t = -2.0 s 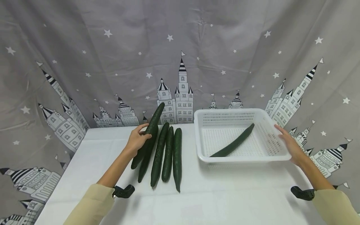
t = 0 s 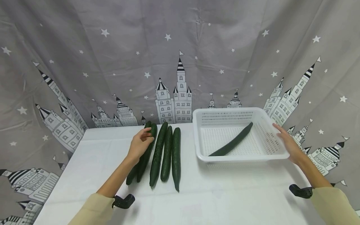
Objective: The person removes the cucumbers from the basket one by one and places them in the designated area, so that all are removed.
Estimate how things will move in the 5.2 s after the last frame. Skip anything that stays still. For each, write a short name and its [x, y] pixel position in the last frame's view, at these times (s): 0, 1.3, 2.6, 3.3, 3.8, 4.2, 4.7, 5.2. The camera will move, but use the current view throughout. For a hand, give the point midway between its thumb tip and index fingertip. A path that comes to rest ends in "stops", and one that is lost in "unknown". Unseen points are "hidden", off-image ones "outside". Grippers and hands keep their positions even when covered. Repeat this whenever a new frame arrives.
long dark green cucumber: [233, 143] [233, 143] [233, 139] [229, 124] [201, 120] [172, 128] [142, 139] [127, 149]
left hand: [146, 133] [228, 137] [229, 138] [226, 121] [198, 116] [168, 123] [138, 131] [124, 140]

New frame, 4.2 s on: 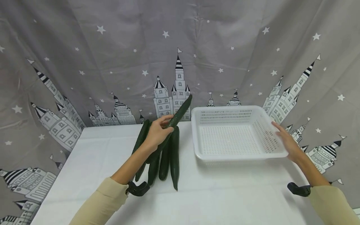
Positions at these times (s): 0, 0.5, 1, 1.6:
long dark green cucumber: [170, 127] [141, 138] [125, 149] [126, 152]
left hand: [167, 122] [136, 130] [122, 139] [124, 144]

